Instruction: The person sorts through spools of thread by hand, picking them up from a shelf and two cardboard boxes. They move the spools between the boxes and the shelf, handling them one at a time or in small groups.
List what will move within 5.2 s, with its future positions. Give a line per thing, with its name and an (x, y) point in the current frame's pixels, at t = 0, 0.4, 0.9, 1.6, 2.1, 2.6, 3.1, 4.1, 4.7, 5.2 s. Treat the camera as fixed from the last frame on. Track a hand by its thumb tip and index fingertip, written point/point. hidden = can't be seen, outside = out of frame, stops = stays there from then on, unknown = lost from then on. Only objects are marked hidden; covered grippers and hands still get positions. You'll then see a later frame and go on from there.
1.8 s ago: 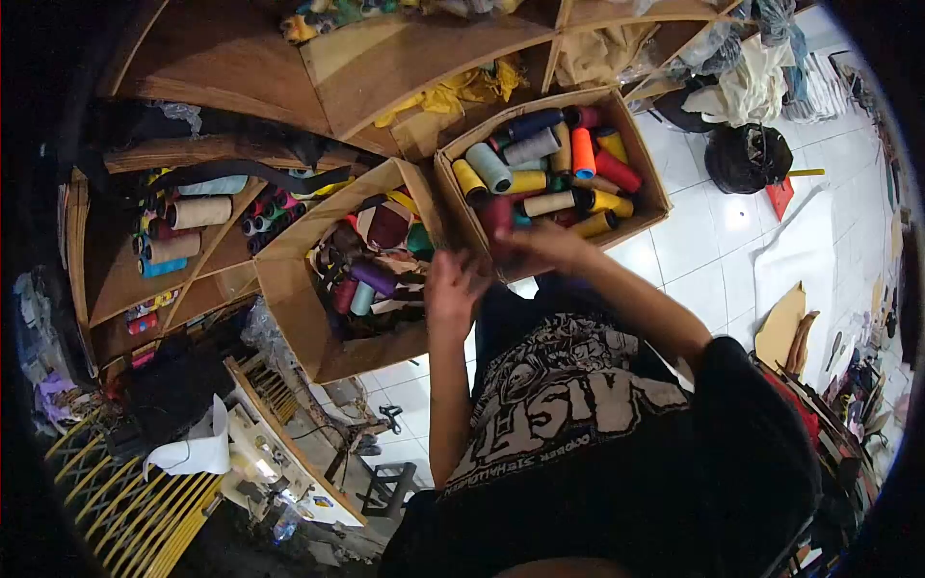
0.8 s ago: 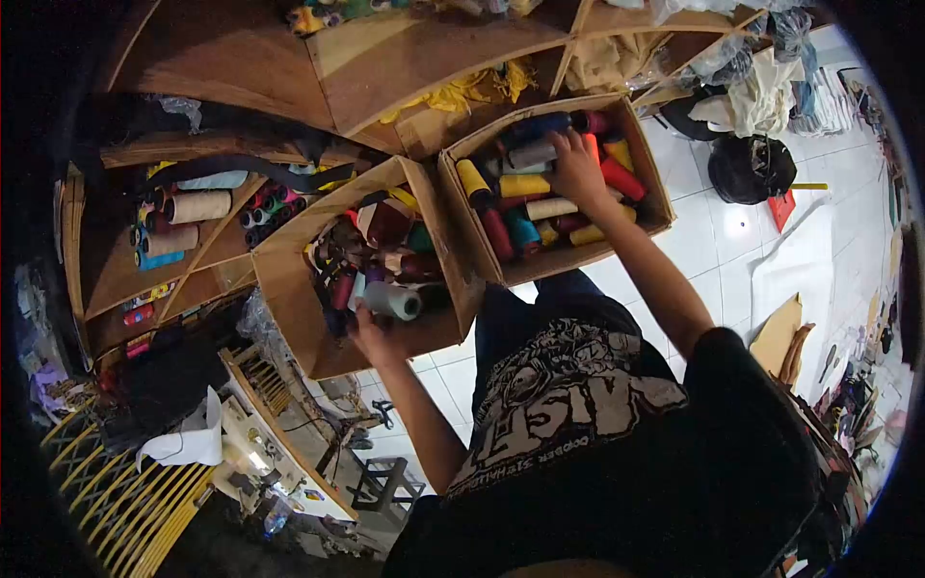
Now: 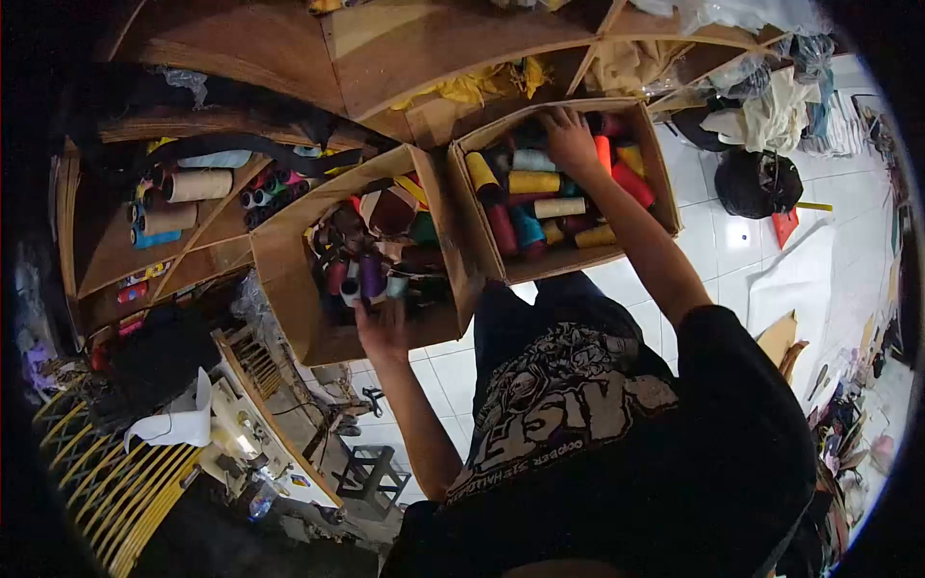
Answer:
navy thread spool: (532, 133) (462, 275) (376, 282) hidden hidden hidden hidden hidden hidden hidden
yellow thread spool: (481, 175) (481, 175) (470, 194) (332, 302) (332, 302) hidden hidden hidden hidden hidden
yellow thread spool: (533, 182) (533, 182) (533, 182) (533, 182) (523, 184) (362, 293) (362, 303) stops
dark indigo thread spool: (499, 162) (499, 162) (499, 162) (477, 169) (389, 268) (389, 268) hidden hidden hidden hidden
cream thread spool: (559, 207) (559, 207) (559, 207) (559, 207) (552, 207) (547, 208) (410, 278) (380, 298) stops
turquoise thread spool: (528, 228) (528, 228) (528, 228) (528, 228) (528, 228) (528, 228) (529, 229) (340, 295) (331, 282) (331, 282)
maroon thread spool: (502, 228) (502, 228) (502, 228) (502, 228) (502, 228) (502, 228) (502, 228) (502, 228) (450, 267) (317, 273)
left hand: (353, 303)/(368, 292) (460, 256)/(448, 241) (404, 255)/(412, 245) (401, 264)/(412, 253) (397, 271)/(411, 259) (366, 289)/(381, 278) (407, 275)/(417, 262) (329, 315)/(357, 281) (429, 276)/(448, 249) (387, 296)/(406, 282)
right hand: (549, 136)/(542, 116) (479, 204)/(493, 178) (489, 200)/(486, 205) (477, 193)/(485, 193) (535, 196)/(539, 170) (555, 215)/(553, 197) (513, 227)/(523, 205) (514, 208)/(523, 206) (481, 239)/(482, 242) (611, 240)/(612, 233)

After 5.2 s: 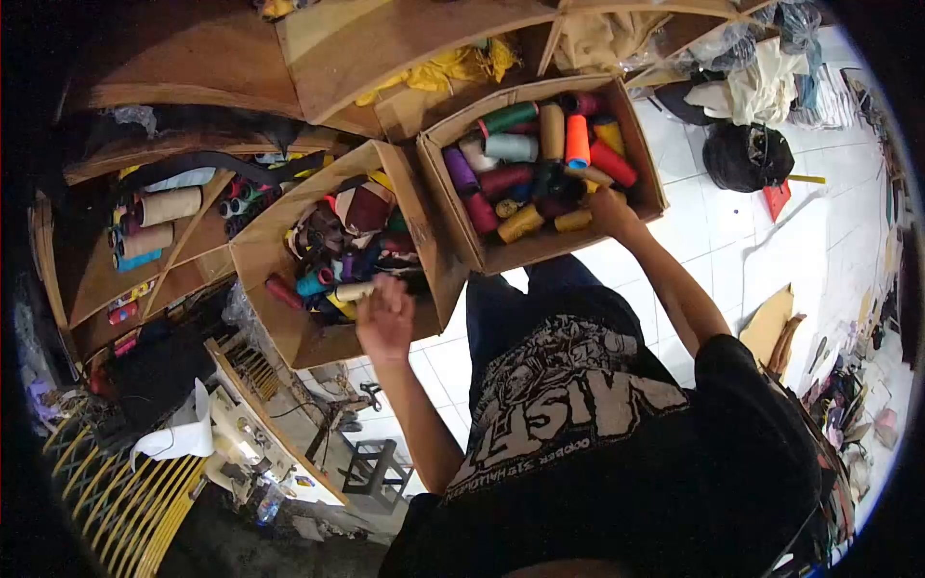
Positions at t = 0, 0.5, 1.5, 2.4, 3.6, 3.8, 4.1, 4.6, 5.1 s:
yellow thread spool: (574, 220) (384, 263) (334, 257) (334, 257) (334, 257) (334, 257) (334, 257) hidden hidden
yellow thread spool: (601, 195) (601, 195) (465, 234) (341, 274) stops
red thread spool: (613, 163) (613, 163) (613, 163) (451, 269) (309, 242) stops
neon orange thread spool: (577, 142) (577, 142) (577, 142) (577, 142) (573, 163) (529, 167) (429, 221) (339, 281) (316, 285)
brown thread spool: (590, 175) (590, 175) (590, 175) hidden hidden (510, 223) (426, 296) (365, 304) (366, 267)
tan thread spool: (552, 133) (552, 133) (552, 133) (552, 133) (552, 133) (552, 133) (552, 133) (552, 133) (501, 141)
left hand: (362, 297)/(381, 281) (379, 282)/(391, 257) (429, 269)/(461, 250) (440, 261)/(448, 246) (410, 267)/(408, 256) (458, 265)/(454, 245) (416, 287)/(408, 245) (334, 297)/(338, 279) (356, 283)/(352, 269)
right hand: (593, 222)/(594, 215) (547, 232)/(548, 212) (514, 271)/(514, 226) (543, 216)/(545, 200) (556, 172)/(554, 177) (525, 174)/(498, 189) (432, 248)/(416, 256) (447, 253)/(454, 214) (491, 169)/(497, 172)

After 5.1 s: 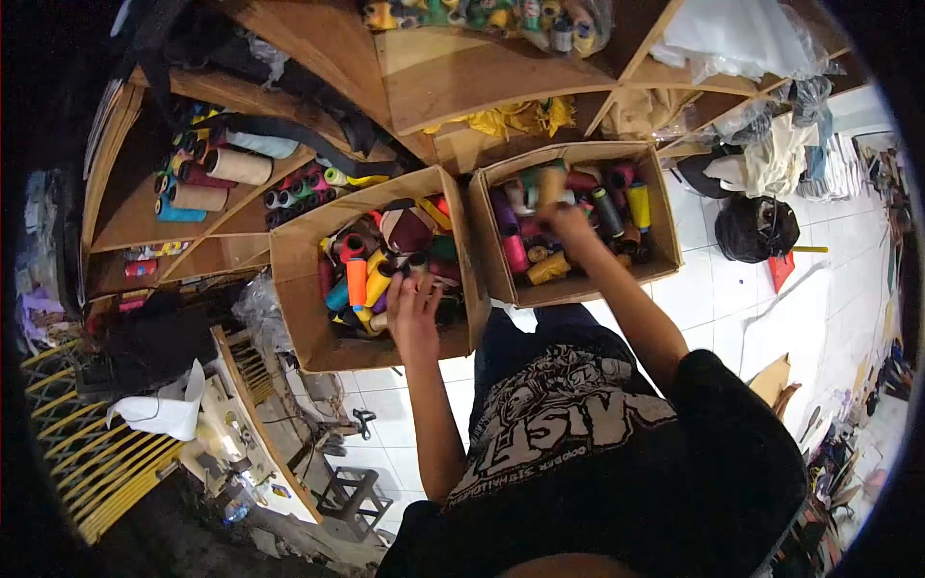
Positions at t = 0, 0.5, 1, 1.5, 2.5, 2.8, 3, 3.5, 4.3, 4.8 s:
tan thread spool: (551, 188) (383, 283) (397, 288) (413, 294) (413, 294) (413, 294) (413, 294) (413, 294) hidden hidden
dark green thread spool: (532, 176) (532, 176) (513, 187) (441, 264) (393, 288) stops
pale blue thread spool: (550, 199) (550, 199) (550, 199) (550, 199) (547, 227) (542, 242) (483, 287) (422, 315) stops
maroon thread spool: hidden hidden hidden (582, 197) (582, 197) (582, 197) (582, 197) (582, 197) (558, 168) (397, 287)
dark grey spool with green core: (607, 212) (607, 212) (607, 212) (607, 212) (607, 212) (607, 212) (607, 212) (607, 212) (551, 196) (453, 251)
left hand: (410, 287)/(402, 276) (365, 287)/(376, 277) (427, 279)/(419, 267) (447, 268)/(435, 255) (425, 310)/(403, 301) (440, 305)/(434, 290) (451, 298)/(463, 280) (352, 345)/(341, 341) (429, 288)/(435, 276) (378, 307)/(388, 284)
right hand: (538, 212)/(540, 216) (545, 172)/(553, 164) (518, 192)/(532, 176) (508, 249)/(504, 239) (558, 256)/(552, 221) (547, 283)/(541, 243) (489, 326)/(473, 274) (473, 271)/(478, 255) (528, 218)/(554, 173) (420, 330)/(416, 310)

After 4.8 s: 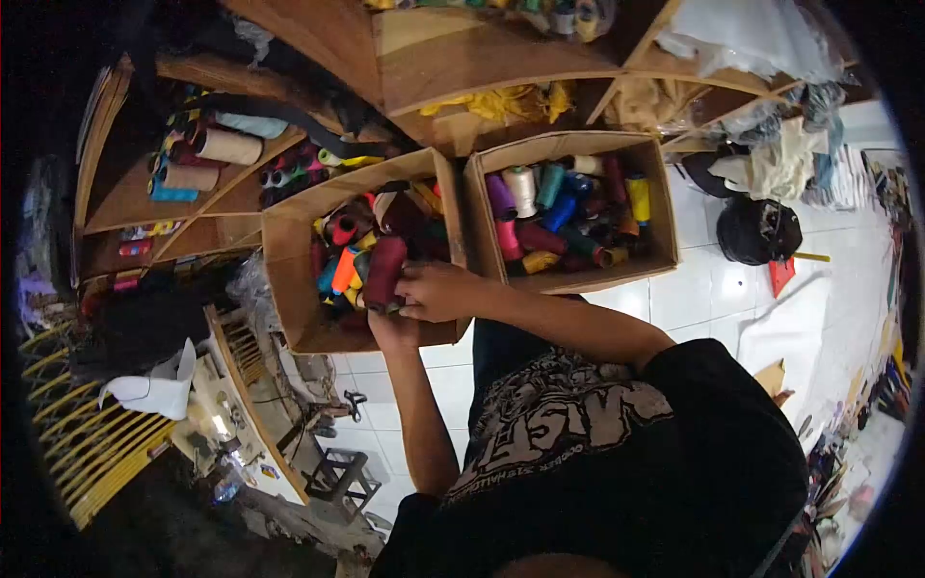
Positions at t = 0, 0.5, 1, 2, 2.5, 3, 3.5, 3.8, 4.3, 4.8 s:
maroon thread spool: (384, 270) (356, 207) (356, 207) (356, 207) (356, 207) hidden hidden hidden hidden hidden
dark grey spool with green core: (443, 236) (367, 280) stops
maroon thread spool: (541, 238) (541, 238) (541, 238) (536, 236) (545, 218) (339, 232) (366, 204) stops
maroon thread spool: hidden hidden hidden hidden hidden (588, 259) (588, 259) (590, 262) (590, 256) (585, 222)
left hand: (365, 290)/(376, 268) (378, 300)/(357, 296) (406, 289)/(378, 281) (396, 290)/(345, 285) (429, 264)/(394, 243) (387, 270)/(371, 260) (436, 271)/(423, 255) (489, 252)/(477, 230) (542, 255)/(546, 251) (541, 251)/(548, 253)
right hand: (405, 315)/(403, 294) (567, 194)/(588, 170) (578, 188)/(602, 175) (537, 231)/(548, 200) (558, 240)/(565, 214) (387, 267)/(382, 223) (575, 266)/(574, 247) (572, 279)/(575, 249) (581, 269)/(586, 253) (570, 245)/(583, 228)

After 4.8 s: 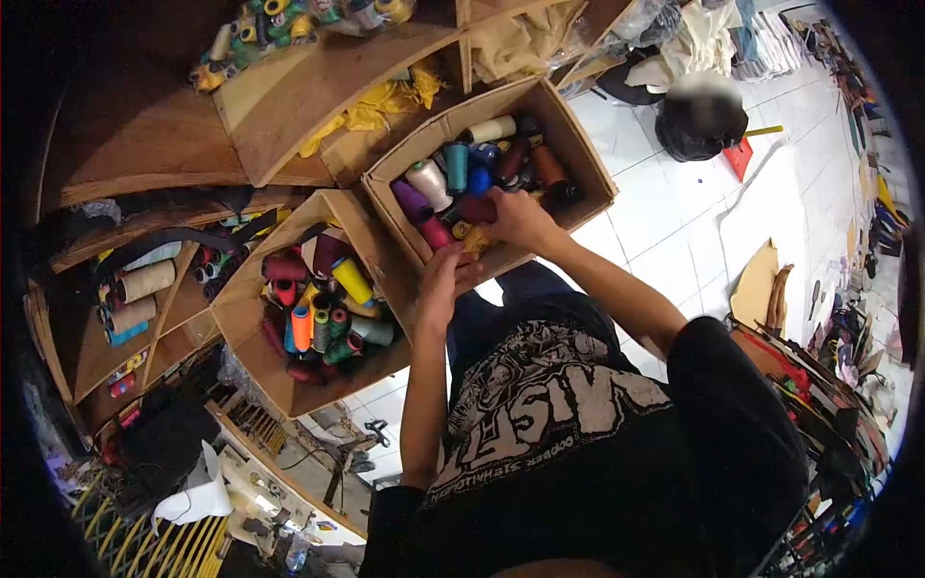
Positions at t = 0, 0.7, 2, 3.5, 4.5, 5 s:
maroon thread spool: (476, 210) (321, 293) (283, 264) hidden hidden hidden
rust orange thread spool: (548, 166) (548, 166) (357, 270) (261, 300) stops
maroon thread spool: (510, 160) (510, 160) (369, 308) (280, 269) stops
purple thread spool: (410, 201) (410, 201) (410, 201) (376, 214) hidden hidden
pink thread spool: (435, 233) (435, 233) hidden hidden (360, 280) (289, 328)
left hand: (457, 248)/(467, 244) (330, 303)/(330, 288) (363, 293)/(349, 274) (333, 292)/(327, 277) (359, 285)/(337, 271) (327, 333)/(327, 328)
right hand: (484, 229)/(492, 204) (459, 206)/(459, 189) (425, 213)/(419, 209) (392, 230)/(392, 226) (360, 244)/(360, 233) (417, 187)/(463, 148)

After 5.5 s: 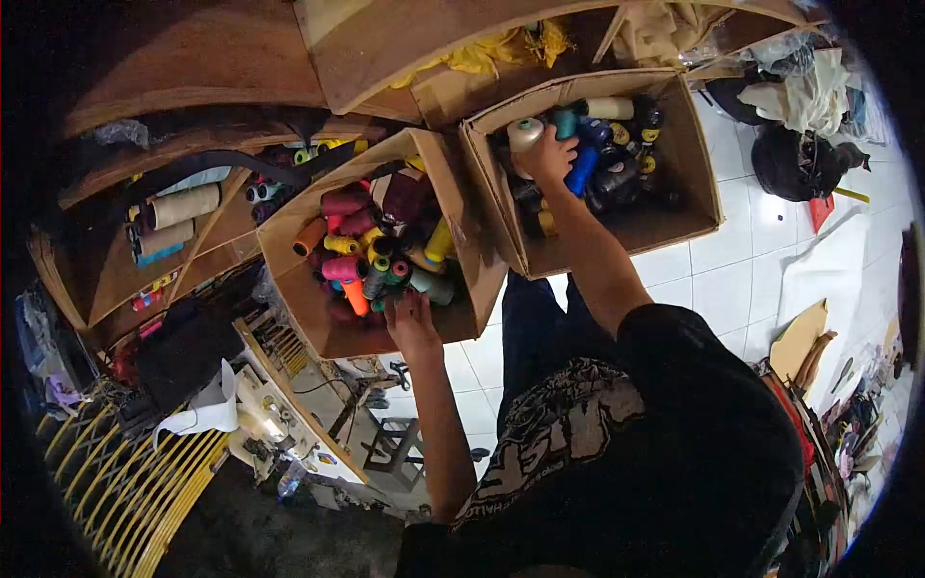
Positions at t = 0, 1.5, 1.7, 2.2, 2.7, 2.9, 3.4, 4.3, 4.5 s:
shiny white thread spool: (525, 144) (385, 221) stops
teal thread spool: (564, 124) (384, 184) stops
ivory thread spool: (608, 108) (626, 137) (611, 187) (377, 270) (417, 231) stops
shiny dark grey thread spool: hidden (615, 181) (615, 181) (615, 181) (615, 181) (608, 181) (588, 219) (424, 305) (417, 318)
left hand: (405, 296)/(388, 289) (396, 311)/(391, 304) (397, 304)/(392, 298) (391, 302)/(390, 288) (392, 310)/(388, 302) (391, 311)/(390, 301) (402, 317)/(397, 307) (405, 320)/(443, 298) (408, 339)/(434, 305)
right hand: (516, 154)/(550, 128) (620, 152)/(619, 131) (595, 185)/(608, 164) (393, 285)/(396, 217) (608, 188)/(607, 170) (614, 188)/(606, 167) (596, 236)/(601, 207) (553, 234)/(551, 207) (560, 222)/(556, 211)

